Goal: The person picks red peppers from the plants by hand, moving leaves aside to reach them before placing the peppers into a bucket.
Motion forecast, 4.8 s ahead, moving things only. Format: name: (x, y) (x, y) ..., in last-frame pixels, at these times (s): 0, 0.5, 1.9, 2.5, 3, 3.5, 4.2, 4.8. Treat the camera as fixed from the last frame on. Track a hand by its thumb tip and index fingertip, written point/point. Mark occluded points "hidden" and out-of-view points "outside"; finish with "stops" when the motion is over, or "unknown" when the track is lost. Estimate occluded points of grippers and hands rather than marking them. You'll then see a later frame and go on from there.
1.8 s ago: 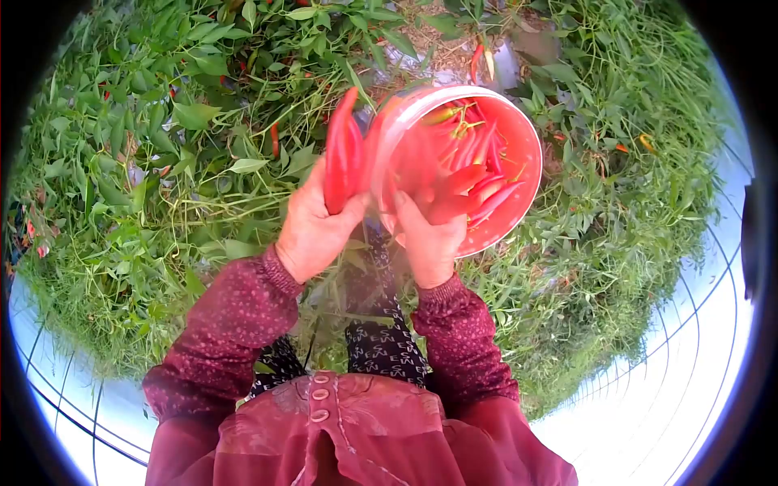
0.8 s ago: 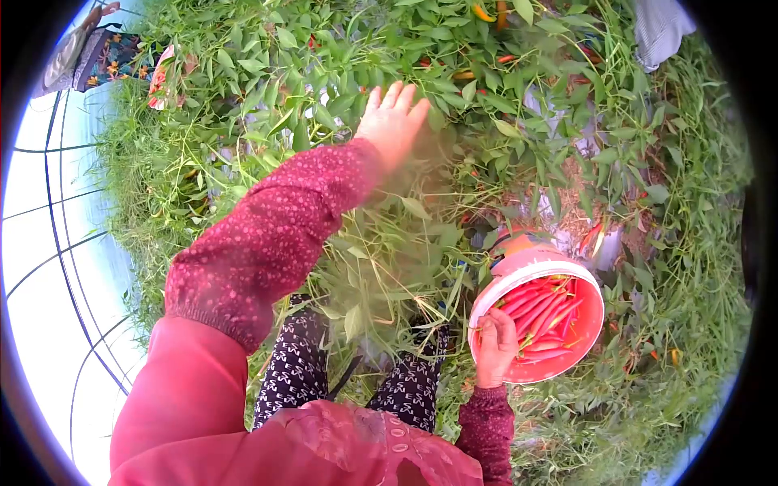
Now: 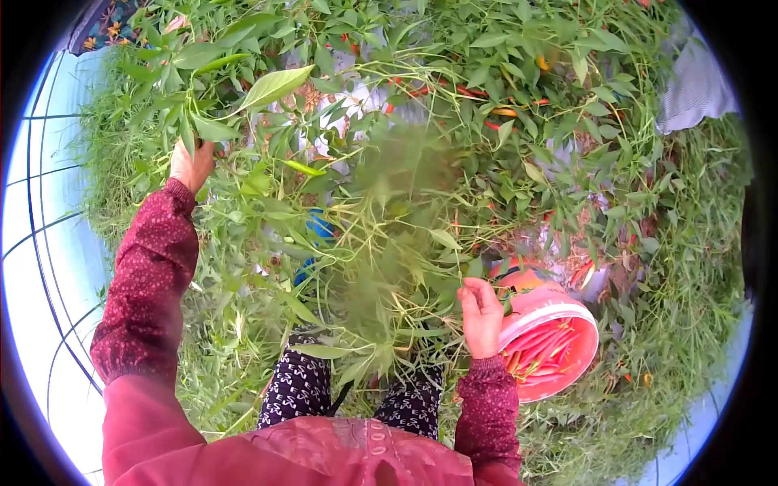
leafy pepper branch: (207, 85) (242, 77) hidden hidden hidden hidden hidden hidden
left hand: (216, 139)/(217, 141) (248, 100)/(233, 96) (339, 65)/(330, 52) (394, 73)/(390, 71) (407, 83)/(409, 82) (401, 70)/(399, 68) (447, 171)/(446, 174) (318, 51)/(323, 42)
right hand: (466, 294)/(467, 284) (380, 234)/(382, 221) (369, 246)/(366, 235) (396, 208)/(388, 196) (393, 211)/(383, 197) (396, 212)/(386, 197) (419, 193)/(410, 176) (411, 198)/(395, 190)

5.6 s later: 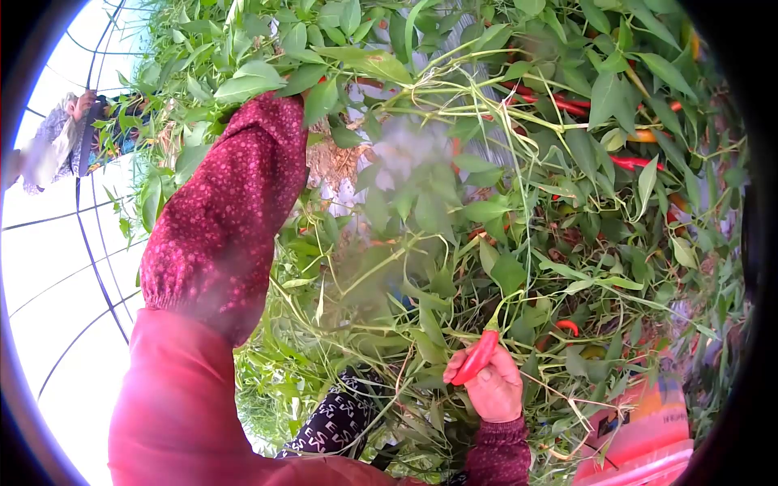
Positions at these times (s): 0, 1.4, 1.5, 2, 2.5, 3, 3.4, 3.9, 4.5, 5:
handful of red peppers: (477, 357) (476, 359) (477, 360) (481, 363) (495, 370) (492, 407) (490, 376) (492, 372) (500, 385) (514, 396)
left hand: (333, 81)/(333, 70) (369, 79)/(374, 59) (357, 85)/(358, 69) (316, 51)/(312, 60) (347, 203)/(344, 167) (549, 352)/(547, 338) (444, 162)/(443, 153) (460, 132)/(454, 134) (552, 144)/(550, 143) (546, 345)/(541, 343)
right hand: (484, 374)/(475, 343) (484, 377)/(473, 348) (485, 376)/(471, 350) (492, 376)/(475, 350) (510, 379)/(485, 350) (498, 401)/(491, 352) (488, 395)/(479, 345) (488, 391)/(485, 342) (499, 404)/(488, 355) (509, 401)/(508, 354)

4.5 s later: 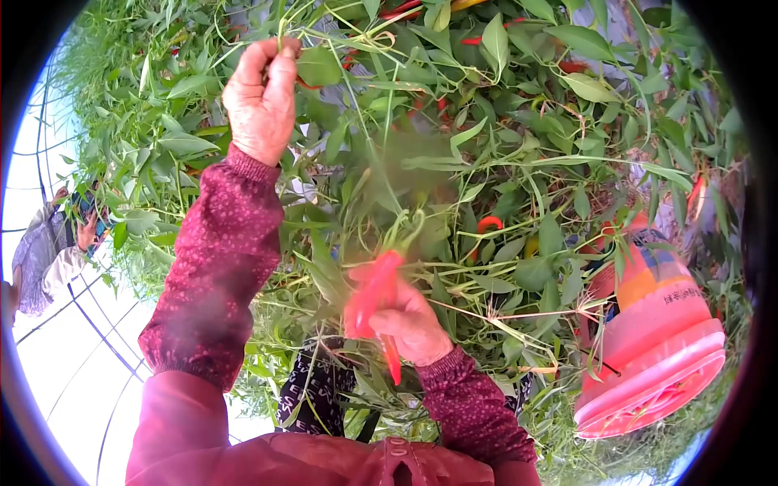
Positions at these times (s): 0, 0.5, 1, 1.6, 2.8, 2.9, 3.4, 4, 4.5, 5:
handful of red peppers: (374, 300) (378, 305) (388, 297) (420, 293) (427, 276) (423, 274) (442, 277) (604, 463) (659, 394) hidden
left hand: (296, 57)/(299, 57) (361, 237)/(370, 238) (367, 143)/(363, 136) (377, 146)/(379, 150) (349, 241)/(379, 246) (352, 220)/(384, 223) (317, 144)/(325, 154) (448, 336)/(452, 306) (561, 426)/(565, 402) (645, 425)/(657, 374)
right hand: (374, 321)/(355, 272) (385, 315)/(377, 265) (387, 339)/(366, 278) (421, 338)/(411, 272) (397, 327)/(413, 270) (397, 323)/(417, 264) (434, 327)/(449, 258) outside/(648, 449) (658, 438)/(672, 424) (664, 396)/(663, 386)

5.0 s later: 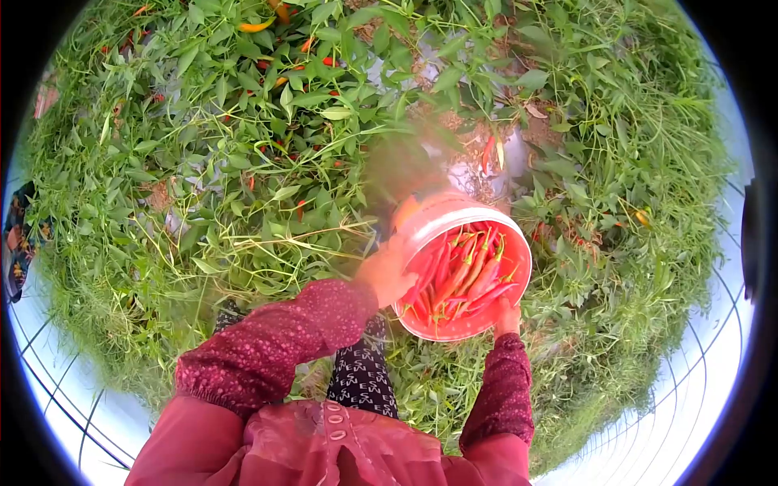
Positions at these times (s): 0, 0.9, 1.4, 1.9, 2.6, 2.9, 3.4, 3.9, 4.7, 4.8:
pink plastic bucket: (458, 265) (491, 192) (484, 194) (482, 196) (483, 198) (486, 198) (490, 198) (493, 207) (387, 138) (387, 138)
leafy pepper plant with fruit: hidden hidden hidden hidden hidden hidden hidden (244, 44) (245, 77) (234, 73)
left hand: (417, 275)/(402, 239) (441, 166)/(428, 146) (442, 163)/(430, 144) (441, 165)/(429, 143) (444, 164)/(431, 140) (445, 162)/(433, 140) (448, 164)/(435, 141) (384, 146)/(382, 134) (220, 92)/(217, 70) (214, 94)/(212, 80)
right hand: (504, 295)/(504, 290) (536, 225)/(535, 226) (535, 223)/(531, 227) (536, 222)/(531, 228) (535, 224)/(534, 226) (538, 224)/(537, 223) (537, 227)/(536, 223) (542, 233)/(545, 233) (342, 211)/(341, 210) (310, 188)/(309, 186)

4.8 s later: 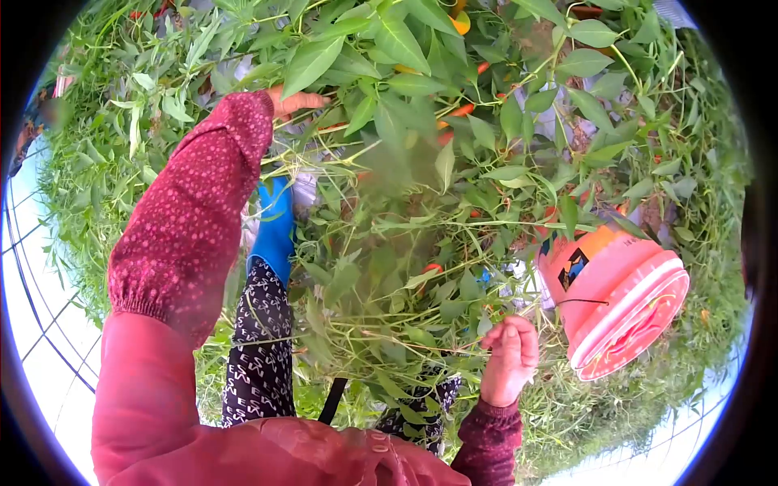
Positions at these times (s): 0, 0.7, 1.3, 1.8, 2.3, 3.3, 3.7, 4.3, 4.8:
handful of red and orange peppers: hidden hidden (471, 272) (477, 361) (499, 383) (365, 134) (355, 174) (337, 247) (324, 314)
leafy pepper plant with fruit: (377, 79) (375, 127) (393, 145) (366, 201) (338, 301) (242, 311) (213, 323) (199, 314) (247, 336)
left hand: (329, 100)/(318, 72) (270, 160)/(272, 147) (329, 199)/(331, 180) (232, 282)/(238, 263) (220, 323)/(224, 309) (235, 340)/(251, 307) (239, 341)/(255, 314) (248, 338)/(260, 310) (251, 313)/(260, 286)
right hand: (512, 327)/(508, 320) (463, 183)/(473, 177) (514, 252)/(505, 241) (520, 328)/(510, 289) (513, 343)/(511, 337) (295, 93)/(308, 65) (249, 297)/(256, 289) (269, 264)/(273, 242) (300, 300)/(305, 295)

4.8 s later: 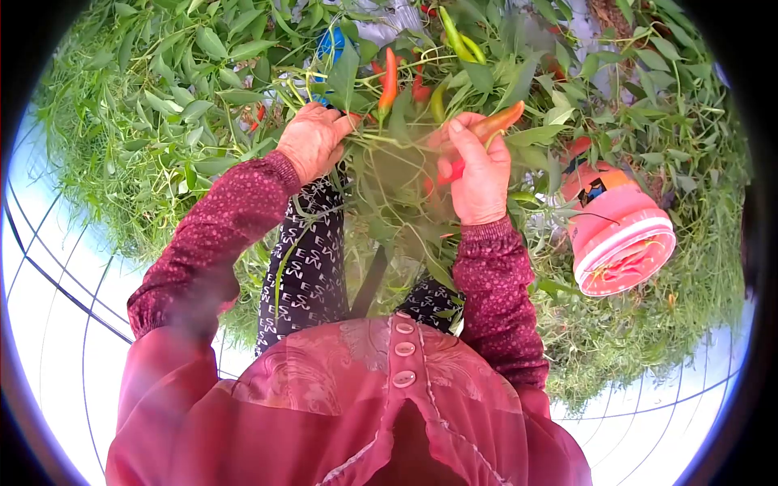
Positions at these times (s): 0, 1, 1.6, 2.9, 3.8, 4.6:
handful of red and orange peppers: (477, 140) (514, 191) (614, 319) hidden hidden hidden
orange pepper: hidden hidden hidden (366, 132) (391, 114) (442, 61)
leafy pepper plant with fruit: (413, 140) (442, 146) (451, 163) (409, 173) (423, 176) (445, 182)
left hand: (334, 148)/(357, 119) (354, 124)/(368, 105) (324, 137)/(339, 118) (301, 185)/(333, 162) (396, 150)/(392, 97) (440, 84)/(423, 72)
right hand: (456, 123)/(459, 121) (496, 202)/(498, 183) (614, 313)/(616, 303) (420, 240)/(434, 210) (408, 248)/(418, 221) (406, 246)/(416, 226)

